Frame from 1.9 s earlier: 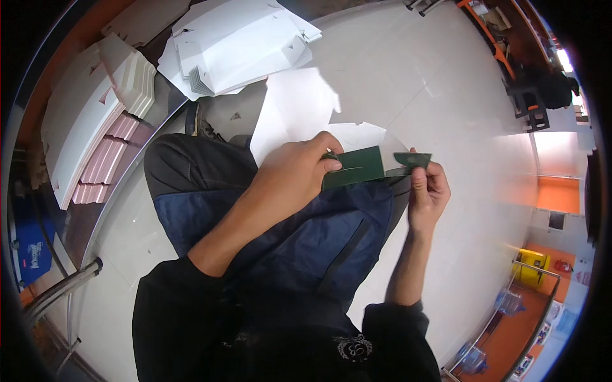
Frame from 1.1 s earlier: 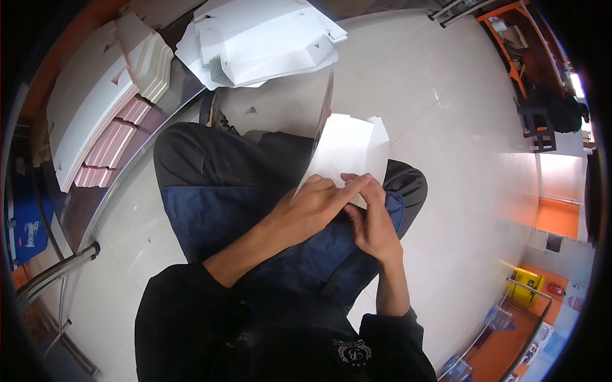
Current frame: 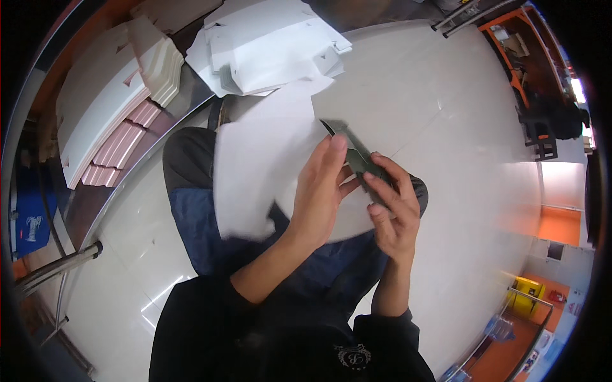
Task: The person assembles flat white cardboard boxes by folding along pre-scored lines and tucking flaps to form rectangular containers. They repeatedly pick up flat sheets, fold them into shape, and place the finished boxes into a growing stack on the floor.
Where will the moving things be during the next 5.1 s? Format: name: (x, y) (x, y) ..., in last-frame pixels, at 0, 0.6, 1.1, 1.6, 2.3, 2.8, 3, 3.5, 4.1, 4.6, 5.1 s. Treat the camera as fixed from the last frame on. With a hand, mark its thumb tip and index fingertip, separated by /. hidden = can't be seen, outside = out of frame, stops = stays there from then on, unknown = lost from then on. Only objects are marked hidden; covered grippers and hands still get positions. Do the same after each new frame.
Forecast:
white cardboard box with red and green print: (292, 162) (325, 147) (351, 130) (335, 135) (377, 97) (363, 108) (356, 106) (352, 102) (362, 97) stops
white cardboard box with red and green print: (268, 43) (268, 43) (268, 43) (268, 43) (268, 43) (268, 43) (268, 43) (268, 43) (268, 43) (283, 27) (285, 28)
left hand: (342, 151)/(351, 139) (383, 148)/(395, 148) (394, 144)/(399, 143) (372, 139)/(366, 135) (302, 133)/(308, 124) (340, 133)/(332, 119) (335, 130)/(326, 120) (336, 132)/(325, 117) (296, 92)/(297, 72) (256, 67)/(262, 59) (254, 66)/(250, 56)
right hand: (368, 203)/(370, 172) (391, 192)/(391, 160) (382, 151)/(410, 129) (356, 164)/(396, 128) (398, 112)/(390, 119) (378, 124)/(378, 130) (377, 114)/(379, 119) (370, 141)/(373, 134) (378, 130)/(381, 117) (384, 115)/(390, 108) (376, 115)/(381, 108)

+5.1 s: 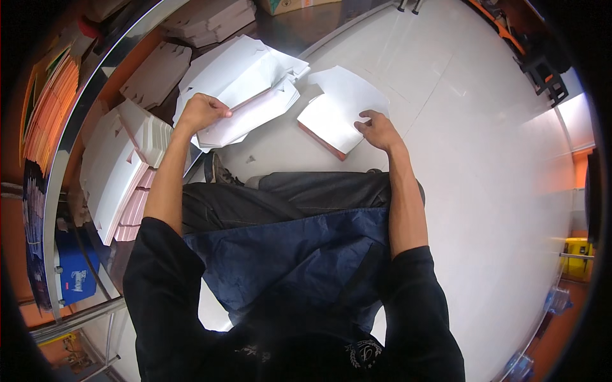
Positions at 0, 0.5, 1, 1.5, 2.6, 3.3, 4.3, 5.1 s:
white cardboard box with red and green print: (237, 78) (238, 83) (236, 82) (233, 77) (229, 79) (225, 79) (172, 174) (245, 227)
left hand: (229, 118)/(225, 110) (229, 132)/(233, 117) (223, 118)/(227, 112) (222, 109)/(221, 104) (229, 123)/(224, 120) (238, 118)/(233, 117) (290, 207)/(292, 191) (323, 256)/(323, 253)
right hand: (359, 124)/(365, 114) (392, 100)/(392, 95) (393, 100)/(392, 94) (391, 100)/(390, 95) (276, 125)/(268, 100) (278, 126)/(270, 101) (327, 176)/(333, 139) (372, 256)/(378, 250)

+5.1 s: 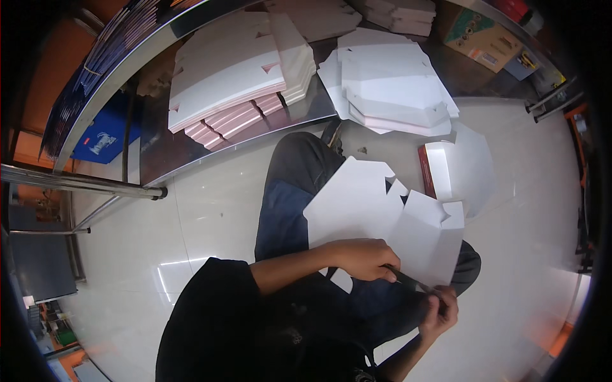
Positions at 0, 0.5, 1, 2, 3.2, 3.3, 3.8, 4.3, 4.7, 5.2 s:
white cardboard box with red and green print: (382, 222) (379, 217) (390, 207) (429, 209) (411, 206) (415, 207) (440, 223) (434, 206) (423, 197) (488, 176)
left hand: (393, 277)/(391, 273) (408, 262)/(405, 261) (428, 226)/(431, 225) (451, 254)/(458, 240) (444, 234)/(453, 218) (445, 237)/(453, 224) (418, 265)/(442, 245) (416, 235)/(428, 226) (428, 241)/(439, 232) (429, 188)/(437, 178)
right hand: (427, 298)/(433, 297) (426, 273)/(430, 267) (410, 268)/(445, 257) (444, 254)/(466, 239) (435, 286)/(452, 259) (438, 273)/(460, 248) (441, 291)/(461, 257) (426, 247)/(438, 242) (421, 255)/(432, 241) (478, 209)/(496, 209)

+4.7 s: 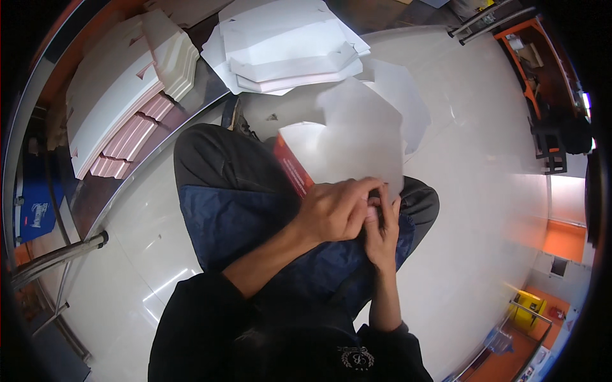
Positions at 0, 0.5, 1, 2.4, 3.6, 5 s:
white cardboard box with red and green print: (406, 100) (406, 100) (352, 117) (371, 127) stops
white cardboard box with red and green print: (346, 148) (419, 104) (389, 96) (398, 102) (399, 103) (408, 100)
white cardboard box with red and green print: (285, 40) (285, 40) (285, 40) (292, 34) (284, 30) (288, 25)
left hand: (367, 196)/(376, 182) (353, 135)/(359, 121) (346, 106)/(334, 98) (288, 74)/(288, 57) (273, 53)/(275, 47) (277, 38)/(294, 25)
right hand: (366, 209)/(373, 191) (418, 140)/(439, 135) (399, 125)/(408, 121) (408, 130)/(428, 129) (400, 126)/(422, 123) (312, 105)/(316, 79)

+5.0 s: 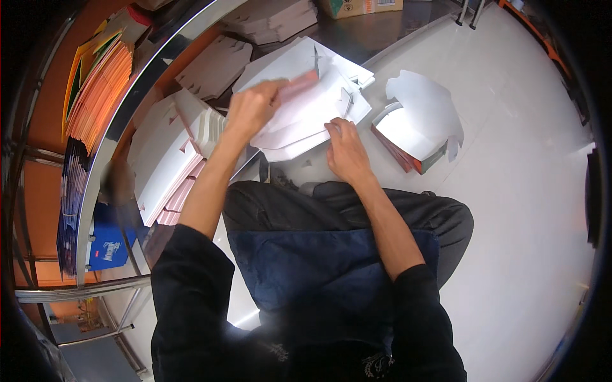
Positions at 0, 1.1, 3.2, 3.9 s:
white cardboard box with red and green print: (292, 81) (332, 228) (344, 196) (387, 190)
left hand: (281, 99)/(290, 84) (344, 286)/(350, 277) (347, 223)/(359, 219) (408, 283)/(417, 271)
right hand: (336, 147)/(332, 123) (397, 287)/(397, 274) (391, 235)/(406, 197) (487, 265)/(490, 210)

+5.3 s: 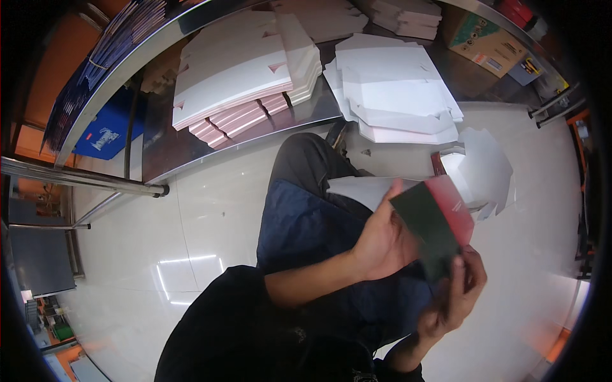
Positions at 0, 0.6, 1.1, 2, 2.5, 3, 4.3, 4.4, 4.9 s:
white cardboard box with red and green print: (426, 215) (439, 198) (419, 210) (417, 228) (459, 223) (444, 220) (477, 170) stops
left hand: (394, 179)/(445, 193) (440, 222)/(450, 213) (444, 241)/(451, 228) (444, 274)/(453, 264) (428, 265)/(452, 250) (419, 242)/(441, 216) (387, 129)/(394, 120) (377, 121)/(382, 114) (386, 125)/(391, 115)
right hand: (438, 281)/(454, 254) (417, 272)/(439, 257) (441, 264)/(452, 243) (437, 267)/(458, 252) (466, 278)/(477, 261) (434, 254)/(448, 245) (464, 189)/(474, 184) (469, 184)/(479, 177) (463, 183)/(466, 174)

